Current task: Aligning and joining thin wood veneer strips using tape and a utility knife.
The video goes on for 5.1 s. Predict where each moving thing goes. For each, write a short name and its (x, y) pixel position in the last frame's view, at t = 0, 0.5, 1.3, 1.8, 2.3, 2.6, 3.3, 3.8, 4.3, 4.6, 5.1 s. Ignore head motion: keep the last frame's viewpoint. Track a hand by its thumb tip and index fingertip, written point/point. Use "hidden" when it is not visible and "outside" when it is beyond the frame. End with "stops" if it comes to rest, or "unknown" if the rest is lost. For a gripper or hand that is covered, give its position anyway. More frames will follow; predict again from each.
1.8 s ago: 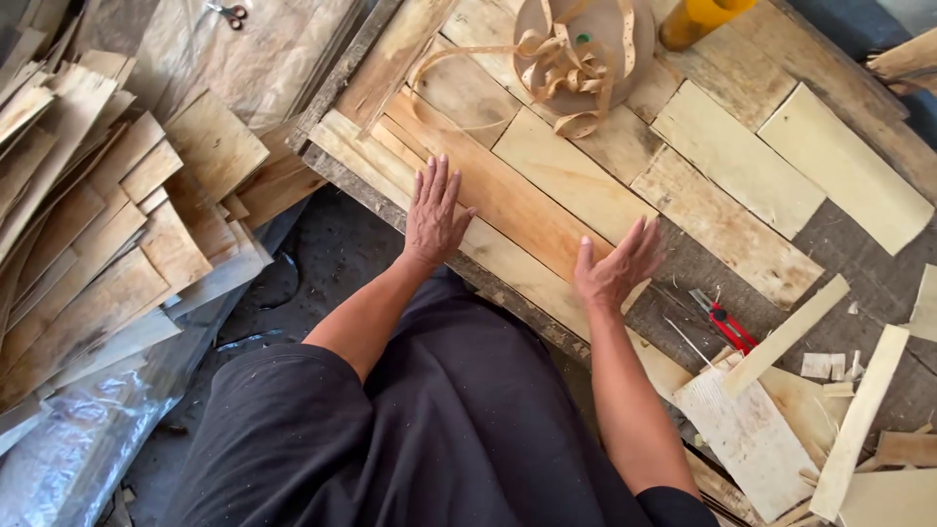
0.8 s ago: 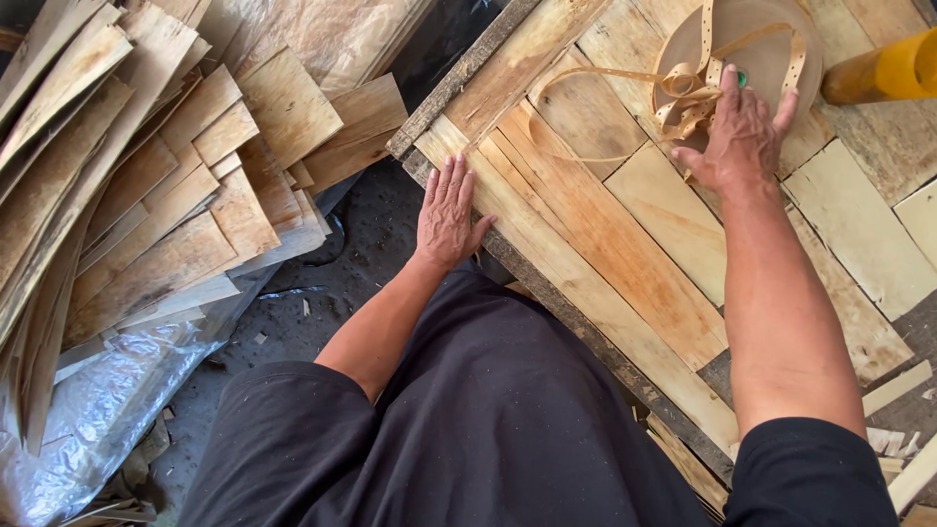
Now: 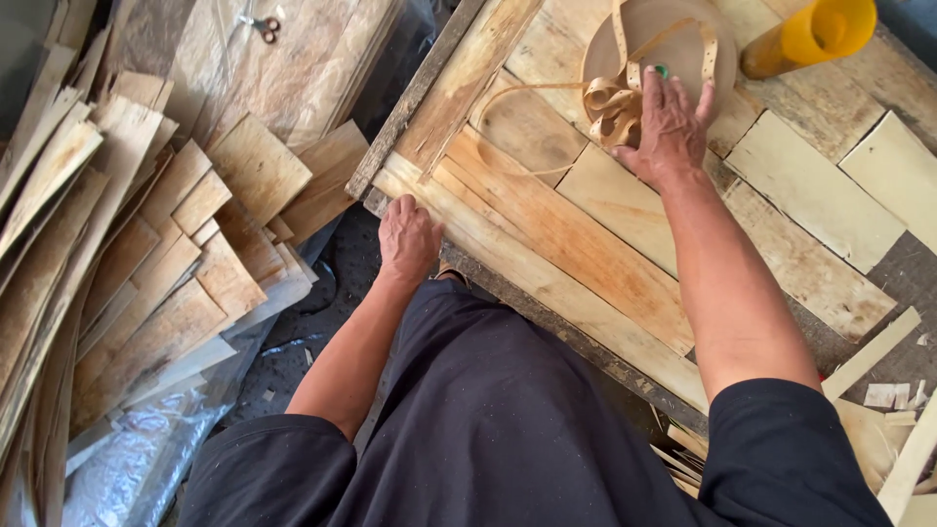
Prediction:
loose curled length of brown paper tape: (615, 105) (612, 118) (623, 134) (650, 161) (634, 161) (659, 162) (707, 174) (690, 184) (682, 191) (680, 180) (671, 194)
left hand: (443, 229)/(423, 221) (423, 153)/(421, 152) (406, 135)/(407, 126) (424, 141)/(421, 129) (523, 191)/(521, 185) (546, 198)/(544, 191) (771, 204)/(816, 131) (699, 192)/(695, 188) (720, 194)/(711, 192) (709, 199)/(698, 198) (675, 150)/(677, 156)
right hand: (612, 159)/(656, 65) (617, 169)/(660, 71) (631, 167)/(667, 107) (711, 196)/(715, 190) (675, 174)/(677, 153) (755, 121)/(755, 102) (743, 189)/(749, 190) (814, 251)/(809, 255) (814, 224)/(822, 209) (701, 206)/(712, 201) (768, 210)/(758, 213)

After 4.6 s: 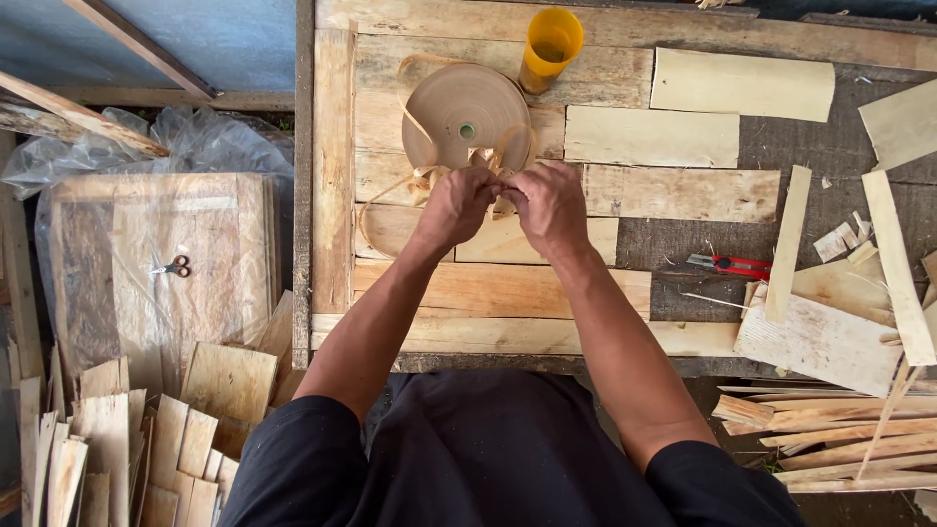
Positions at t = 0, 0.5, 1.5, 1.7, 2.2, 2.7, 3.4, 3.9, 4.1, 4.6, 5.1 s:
loose curled length of brown paper tape: (486, 179) (490, 191) (425, 196) (421, 195) (473, 189) (479, 190) (397, 195) stops
short strip of brown paper tape: hidden hidden (529, 161) (535, 162) (528, 160) (512, 114) (547, 141) (559, 147) (546, 129) (524, 37) (519, 50)
left hand: (500, 185)/(495, 189) (465, 162)/(472, 163) (527, 128)/(526, 126) (529, 131)/(530, 128) (464, 106)/(471, 103) (479, 100)/(482, 96) (525, 141)/(527, 131) (537, 171)/(537, 166) (525, 151)/(525, 144) (496, 37)/(473, 10) (518, 44)/(491, 64)
right hand: (502, 192)/(508, 183) (541, 164)/(537, 170) (532, 180)/(532, 196) (542, 184)/(547, 199) (586, 202)/(591, 212) (592, 142)/(588, 138) (562, 138)/(569, 139) (575, 116)/(588, 138) (575, 113)/(581, 122) (548, 42)/(546, 46) (522, 49)/(537, 22)

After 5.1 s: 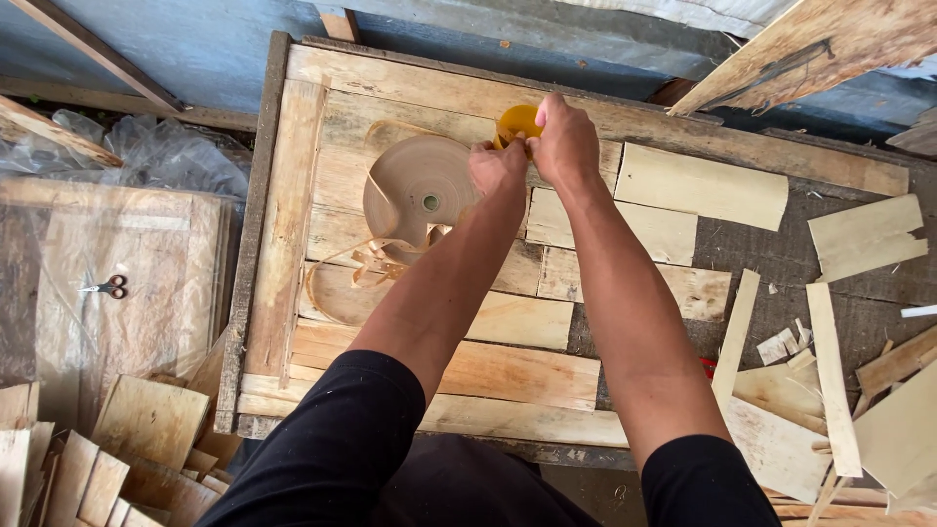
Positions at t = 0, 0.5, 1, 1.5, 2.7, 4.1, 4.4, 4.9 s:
short strip of brown paper tape: (524, 139) (524, 140) (540, 161) (531, 126) (543, 160) (518, 134) (524, 132) (528, 134)
left hand: (524, 132)/(494, 143) (515, 141)/(497, 136) (513, 147)/(500, 138) (508, 133)/(499, 130) (512, 142)/(501, 135) (511, 123)/(498, 98) stops
right hand: (528, 141)/(545, 120) (529, 139)/(545, 124) (551, 162)/(573, 158) (552, 124)/(573, 123) (563, 165)/(581, 165) (516, 177)/(521, 131) (514, 147)/(530, 107) (516, 149)/(535, 128)

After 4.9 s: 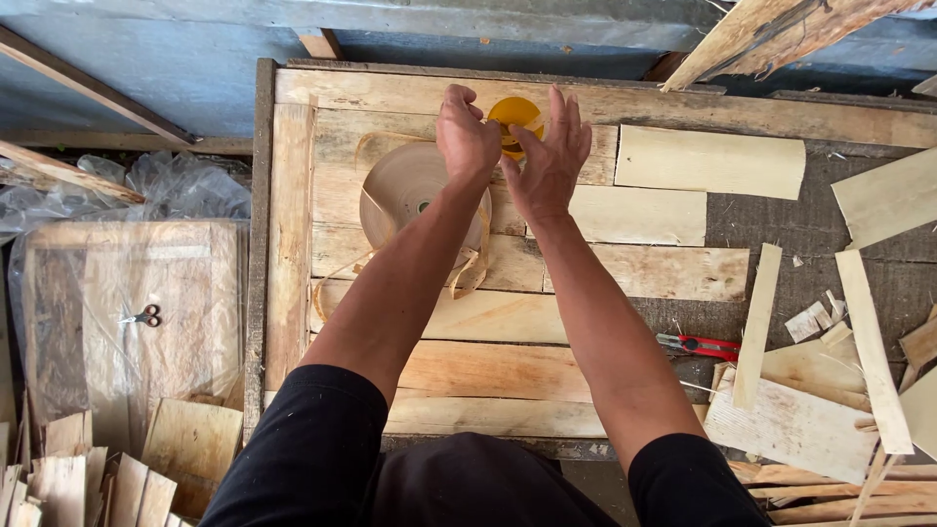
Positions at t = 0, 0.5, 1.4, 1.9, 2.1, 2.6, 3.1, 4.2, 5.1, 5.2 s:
short strip of brown paper tape: (508, 135) (524, 129) (528, 109) (456, 115) (436, 112) (258, 203) (302, 362) (528, 361) (539, 271) (539, 270)
left hand: (487, 124)/(472, 100) (498, 113)/(487, 87) (466, 101)/(457, 70) (400, 75)/(381, 41) (364, 68)/(336, 33) (195, 176)/(100, 104) (305, 383)/(280, 282) (529, 383)/(530, 363) (538, 298)/(539, 306) (537, 297)/(539, 306)
right hand: (495, 151)/(514, 128) (494, 146)/(511, 128) (499, 169)/(515, 160) (496, 168)/(510, 156) (496, 167)/(510, 155) (491, 180)/(507, 133) (313, 365)/(296, 305) (545, 346)/(548, 340) (547, 235)/(552, 236) (545, 234)/(549, 235)

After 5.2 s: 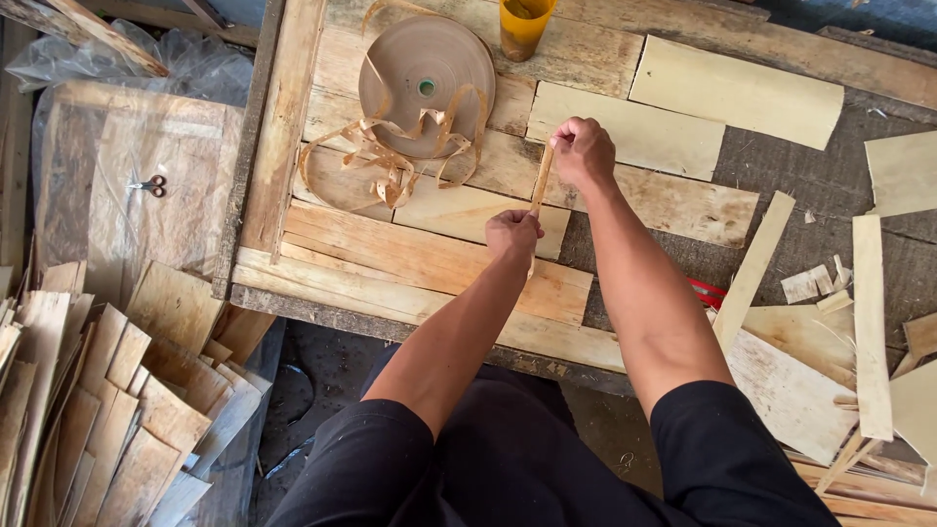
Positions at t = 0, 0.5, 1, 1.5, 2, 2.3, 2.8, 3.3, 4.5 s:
left hand: (535, 209)/(536, 219) (532, 209)/(534, 219) (534, 214)/(530, 222) (532, 215)/(525, 223) (524, 207)/(518, 214) (528, 203)/(520, 215) (528, 210)/(525, 224) (527, 212)/(523, 221) (371, 289)/(377, 285)
right hand: (553, 138)/(557, 141) (556, 139)/(560, 144) (556, 140)/(560, 143) (551, 136)/(562, 139) (532, 177)/(557, 136) (524, 203)/(557, 145) (524, 209)/(557, 142) (522, 210)/(554, 154) (559, 125)/(544, 136)

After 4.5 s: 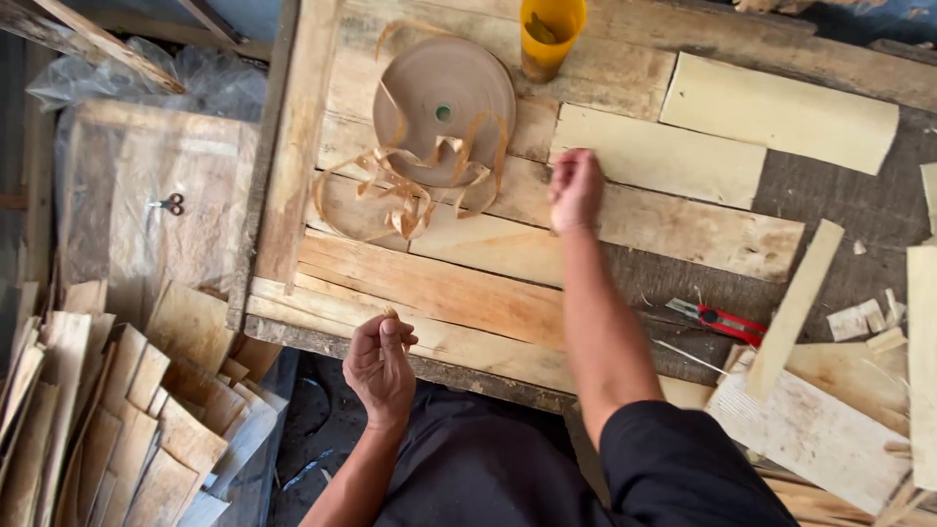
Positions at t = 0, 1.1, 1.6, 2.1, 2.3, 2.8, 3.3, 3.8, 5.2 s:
loose curled length of brown paper tape: (406, 187) (406, 187) (406, 187) (406, 187) (399, 168) (414, 192) (401, 177) (371, 161) (393, 167)
small scrap of brown tape: (391, 313) (336, 324) (325, 340) (271, 363) (255, 366) (240, 350) (244, 343) (265, 350) (384, 312)
left hand: (395, 321)/(400, 316) (342, 326)/(339, 327) (327, 343)/(325, 339) (275, 373)/(276, 371) (256, 373)/(259, 373) (242, 356)/(245, 354) (243, 353)/(246, 352) (263, 354)/(267, 352) (382, 316)/(385, 313)
right hand: (583, 147)/(568, 159) (618, 237)/(638, 205) (461, 270)/(456, 251) (393, 249)/(376, 169) (395, 218)/(391, 135) (416, 224)/(431, 194) (426, 192)/(412, 158) (424, 186)/(411, 149) (427, 301)/(436, 258)

